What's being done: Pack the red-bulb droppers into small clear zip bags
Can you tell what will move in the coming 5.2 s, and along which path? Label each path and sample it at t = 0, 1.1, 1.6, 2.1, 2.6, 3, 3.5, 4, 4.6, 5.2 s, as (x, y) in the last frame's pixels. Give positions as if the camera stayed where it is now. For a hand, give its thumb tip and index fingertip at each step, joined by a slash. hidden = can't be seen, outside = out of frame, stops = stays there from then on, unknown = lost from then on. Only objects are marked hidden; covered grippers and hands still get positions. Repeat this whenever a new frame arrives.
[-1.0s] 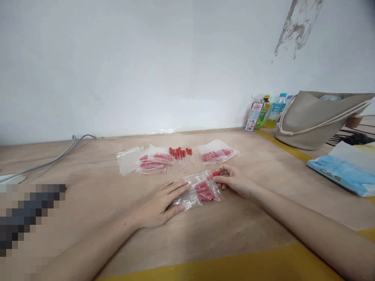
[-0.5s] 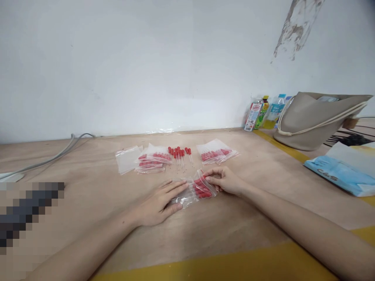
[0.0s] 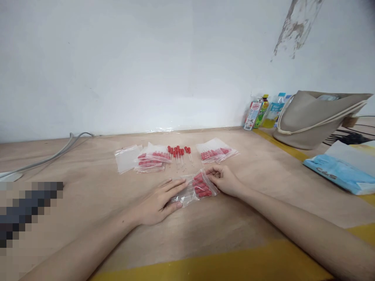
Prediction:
clear zip bag: (195, 189) (199, 187) (208, 149) (203, 152) (207, 150) stops
clear zip bag: (127, 158) (127, 158) (129, 155) (151, 170) (188, 193) (192, 191) stops
red-bulb dropper: hidden hidden (190, 153) (190, 153) (190, 152) (191, 151) (222, 159) (219, 165) (208, 182) (199, 194)
right hand: (206, 176)/(203, 176) (202, 178)/(203, 181) (211, 147)/(212, 146) (208, 153)/(207, 153) (189, 153)/(194, 155) (190, 152)/(193, 154) (216, 160)/(226, 145) (214, 166)/(223, 156) (215, 185)/(217, 179) (209, 190)/(211, 194)

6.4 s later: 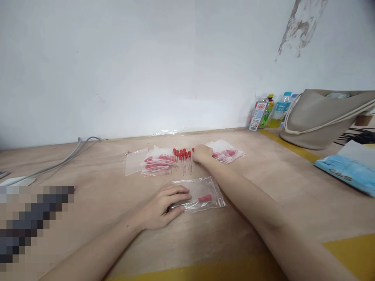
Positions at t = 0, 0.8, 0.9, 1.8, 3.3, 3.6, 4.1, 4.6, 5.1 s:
red-bulb dropper: (194, 152) (191, 155) (191, 155) (226, 170) (203, 192) (203, 192) hidden hidden hidden
red-bulb dropper: hidden hidden hidden (194, 156) (194, 156) (194, 156) (212, 159) (231, 162) (214, 182)
left hand: (184, 208)/(194, 198) (184, 206)/(194, 196) (184, 206)/(194, 196) (185, 204)/(194, 194) (186, 206)/(194, 188) (186, 205)/(194, 190) (185, 206)/(193, 190) (185, 205)/(193, 190) (185, 205)/(192, 185)
right hand: (193, 153)/(196, 152) (193, 158)/(194, 155) (192, 157)/(193, 155) (225, 167)/(232, 163) (214, 189)/(210, 191) (216, 167)/(215, 170) (191, 158)/(190, 156) (229, 159)/(234, 149) (217, 185)/(216, 181)

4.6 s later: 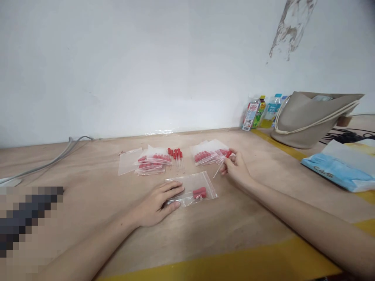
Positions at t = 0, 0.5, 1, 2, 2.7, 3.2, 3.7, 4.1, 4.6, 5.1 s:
red-bulb dropper: (223, 162) (207, 181) (194, 187) (194, 187) hidden hidden hidden hidden hidden hidden
red-bulb dropper: hidden hidden hidden hidden (220, 165) (206, 174) (198, 183) (195, 184) hidden hidden
red-bulb dropper: hidden hidden hidden hidden (185, 157) (185, 157) (185, 157) (185, 157) (203, 159) (222, 160)
right hand: (222, 158)/(227, 149) (210, 184)/(209, 180) (213, 167)/(209, 165) unknown

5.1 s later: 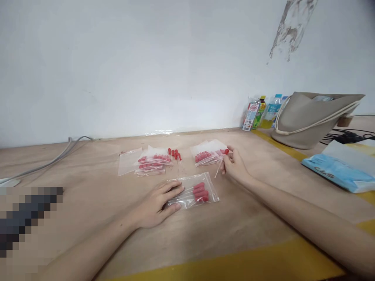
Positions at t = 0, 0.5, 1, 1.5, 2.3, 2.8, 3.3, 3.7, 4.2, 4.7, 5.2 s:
clear zip bag: (193, 190) (193, 191) (193, 190) (193, 190) (208, 151) (195, 155) (192, 154) (193, 154) (195, 154) stops
clear zip bag: (129, 162) (129, 162) (129, 162) (129, 162) (129, 162) (129, 160) (124, 143) (181, 182) (182, 189) (189, 192) (192, 192)
red-bulb dropper: (223, 161) (212, 172) (199, 181) (193, 182) hidden hidden hidden hidden hidden hidden hidden
red-bulb dropper: hidden hidden hidden hidden hidden hidden hidden (180, 159) (181, 154) (218, 160) (219, 169)
left hand: (179, 205)/(186, 187) (179, 205)/(185, 184) (179, 204)/(186, 184) (180, 204)/(187, 185) (157, 173)/(158, 161) (134, 167)/(135, 166) (111, 154)/(115, 152) (167, 193)/(176, 187) (173, 208)/(184, 199) (180, 207)/(190, 196) (179, 205)/(186, 186)
right hand: (221, 154)/(225, 146) (217, 166)/(219, 164) (206, 178)/(205, 176) (206, 176)/(203, 177) (215, 148)/(213, 148) (199, 159)/(206, 153) (185, 165)/(186, 166) (177, 159)/(184, 161) (179, 157)/(182, 158) (216, 171)/(218, 153) (214, 169)/(221, 158)

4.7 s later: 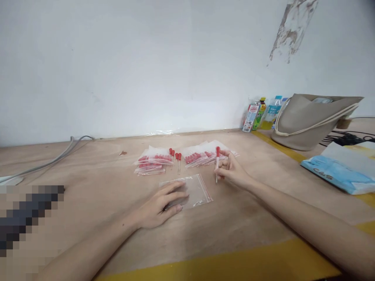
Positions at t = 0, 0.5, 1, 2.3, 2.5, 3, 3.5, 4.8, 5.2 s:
red-bulb dropper: (217, 161) (218, 169) (207, 187) (197, 198) stops
red-bulb dropper: (180, 160) (180, 160) (180, 160) (180, 160) (180, 160) (180, 159) (184, 156) (222, 174) (207, 187)
left hand: (180, 207)/(189, 196) (179, 204)/(186, 186) (180, 206)/(187, 188) (180, 208)/(189, 190) (180, 209)/(185, 195) (178, 203)/(181, 206) (178, 206)/(187, 195) (177, 206)/(187, 193) (179, 206)/(188, 188)
right hand: (215, 171)/(218, 154) (214, 169)/(221, 158) (212, 190)/(212, 186) (206, 191)/(209, 188) (208, 180)/(210, 173) (182, 155)/(183, 157) (182, 154)/(185, 155) (227, 164)/(230, 164) (213, 188)/(214, 185)

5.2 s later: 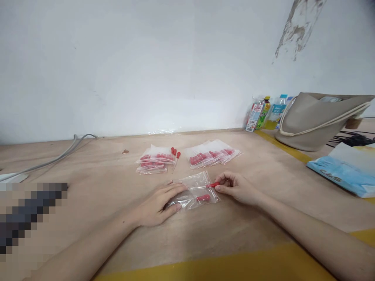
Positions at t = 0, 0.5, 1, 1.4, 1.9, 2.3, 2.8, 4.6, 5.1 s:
red-bulb dropper: (209, 187) (202, 190) (196, 193) hidden hidden hidden hidden hidden hidden
red-bulb dropper: (177, 158) (177, 158) (177, 158) (177, 158) (183, 151) (232, 168) (210, 184) hidden hidden
red-bulb dropper: hidden hidden hidden hidden (176, 155) (176, 155) (176, 155) (182, 156) (229, 156)
left hand: (180, 206)/(190, 188) (181, 206)/(191, 189) (180, 206)/(185, 193) (181, 204)/(179, 203) (180, 205)/(188, 192) (181, 204)/(190, 190) (182, 206)/(190, 185) (184, 209)/(193, 191) (183, 207)/(190, 185)

